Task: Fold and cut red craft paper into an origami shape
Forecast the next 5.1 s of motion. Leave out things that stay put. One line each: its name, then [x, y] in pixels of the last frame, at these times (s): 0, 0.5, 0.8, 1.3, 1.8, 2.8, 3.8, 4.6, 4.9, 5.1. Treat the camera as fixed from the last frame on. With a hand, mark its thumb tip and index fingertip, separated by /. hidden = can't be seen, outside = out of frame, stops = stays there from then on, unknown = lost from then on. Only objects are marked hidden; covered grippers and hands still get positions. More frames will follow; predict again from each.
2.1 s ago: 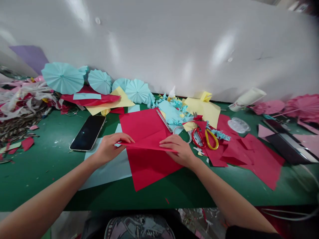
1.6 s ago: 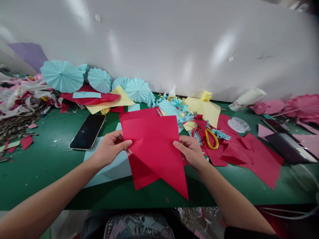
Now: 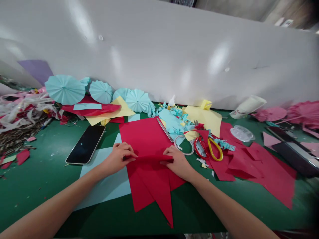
pointed red paper piece: [152, 169] [152, 171] [151, 172] [152, 172] [153, 170] [156, 177] [155, 182] [153, 180] stops
left hand: [134, 157]/[136, 158] [129, 157]/[139, 160] [131, 158]/[142, 160] [128, 154]/[137, 160] [125, 155]/[130, 161] [142, 190]/[147, 161] [145, 185]/[151, 168] [142, 179]/[138, 165] stops
right hand: [160, 160]/[161, 161] [164, 160]/[156, 161] [166, 158]/[155, 161] [166, 162]/[161, 163] [167, 163]/[164, 165] [163, 185]/[165, 165] [157, 189]/[150, 165] [162, 187]/[162, 165] [163, 186]/[166, 167] [163, 193]/[165, 165]

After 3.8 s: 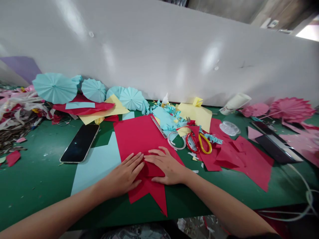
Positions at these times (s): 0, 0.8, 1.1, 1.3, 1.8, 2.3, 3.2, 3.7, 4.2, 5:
pointed red paper piece: [150, 175] [147, 174] [147, 174] [147, 174] [147, 169] [148, 167] [147, 174] [147, 172] [142, 161] [144, 167]
silver craft knife: [159, 127] [159, 127] [159, 127] [159, 127] [159, 127] [159, 127] [159, 127] [159, 127] [160, 133] [156, 142]
left hand: [140, 179]/[145, 163] [136, 174]/[133, 160] [138, 174]/[131, 159] [137, 173]/[131, 159] [126, 154]/[126, 148] [126, 155]/[125, 145] [120, 162]/[137, 166] [116, 164]/[134, 162] [120, 154]/[129, 145] [141, 170]/[151, 157]
right hand: [151, 181]/[145, 160] [155, 179]/[155, 159] [156, 178]/[159, 161] [156, 184]/[158, 159] [160, 156]/[158, 145] [160, 157]/[159, 140] [162, 167]/[156, 165] [160, 157]/[157, 146] [161, 151]/[159, 144] [168, 151]/[157, 145]

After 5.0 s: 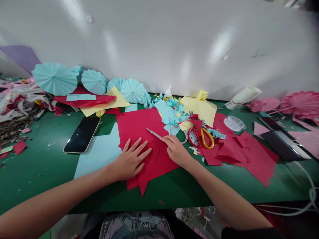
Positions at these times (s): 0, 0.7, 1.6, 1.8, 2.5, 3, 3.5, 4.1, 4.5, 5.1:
pointed red paper piece: [145, 159] [143, 161] [144, 161] [144, 160] [143, 161] [142, 156] [142, 156] [142, 158] [132, 151] [130, 151]
silver craft knife: [157, 135] [155, 138] [154, 137] [155, 138] [154, 137] [158, 135] [158, 136] [160, 137] [161, 139] [163, 150]
left hand: [141, 162]/[151, 150] [147, 163]/[149, 145] [146, 160]/[143, 141] [142, 155]/[136, 137] [144, 172]/[150, 150] [139, 160]/[149, 144] [135, 148]/[151, 145] [142, 147]/[149, 145] [136, 144]/[141, 145] [133, 149]/[142, 143]
right hand: [169, 145]/[158, 138] [152, 155]/[150, 144] [150, 156]/[152, 147] [153, 156]/[156, 151] [164, 144]/[157, 139] [168, 144]/[158, 137] [168, 145]/[159, 137] [168, 144]/[162, 137] [166, 144]/[162, 139] [166, 154]/[161, 150]

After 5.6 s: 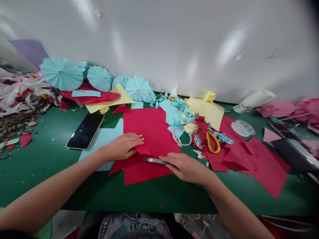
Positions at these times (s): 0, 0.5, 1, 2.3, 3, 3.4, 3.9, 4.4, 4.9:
silver craft knife: [159, 161] [159, 164] [159, 164] [155, 167] stops
left hand: [135, 148]/[144, 143] [133, 156]/[144, 145] [144, 150]/[143, 133] [143, 151]/[144, 133] [149, 152]/[143, 134] [149, 153]/[143, 134] [149, 155]/[142, 134] [149, 155]/[142, 134] [147, 142]/[142, 129]
right hand: [167, 165]/[158, 158] [167, 171]/[152, 160] [169, 170]/[159, 165] [162, 176]/[151, 163] stops

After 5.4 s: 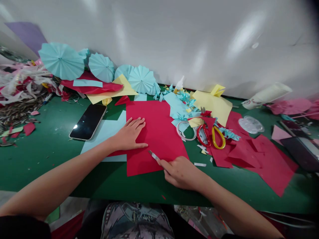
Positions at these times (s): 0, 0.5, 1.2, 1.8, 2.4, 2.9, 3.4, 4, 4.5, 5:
silver craft knife: [158, 159] [157, 159] [157, 158] [158, 157] [157, 156] [157, 157] [156, 156] [156, 155] [155, 154] [153, 149]
right hand: [165, 171]/[156, 158] [165, 171]/[156, 158] [166, 172]/[156, 159] [165, 170]/[157, 159] [163, 168]/[155, 154] [164, 168]/[155, 156] [162, 165]/[153, 152] [162, 164]/[154, 152] [162, 163]/[155, 153] [160, 158]/[153, 147]

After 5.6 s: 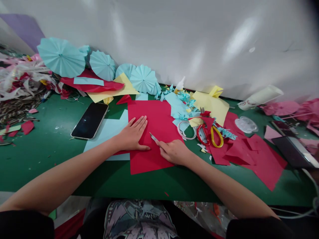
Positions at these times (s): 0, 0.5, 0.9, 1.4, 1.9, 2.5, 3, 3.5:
pointed red paper piece: [135, 139] [134, 139] [134, 139] [134, 138] [135, 140] [133, 142] [132, 142] [130, 143]
silver craft knife: [157, 140] [155, 135] [153, 128] [152, 121] [159, 114] [165, 121] stops
small red paper rectangle: hidden hidden hidden hidden hidden [152, 140] [177, 120] [185, 116]
right hand: [161, 148]/[155, 139] [159, 142]/[155, 135] [158, 135]/[154, 129] [156, 127]/[154, 122] [160, 121]/[160, 110] [153, 158]/[147, 141] [186, 121]/[187, 117] [193, 118]/[205, 109]

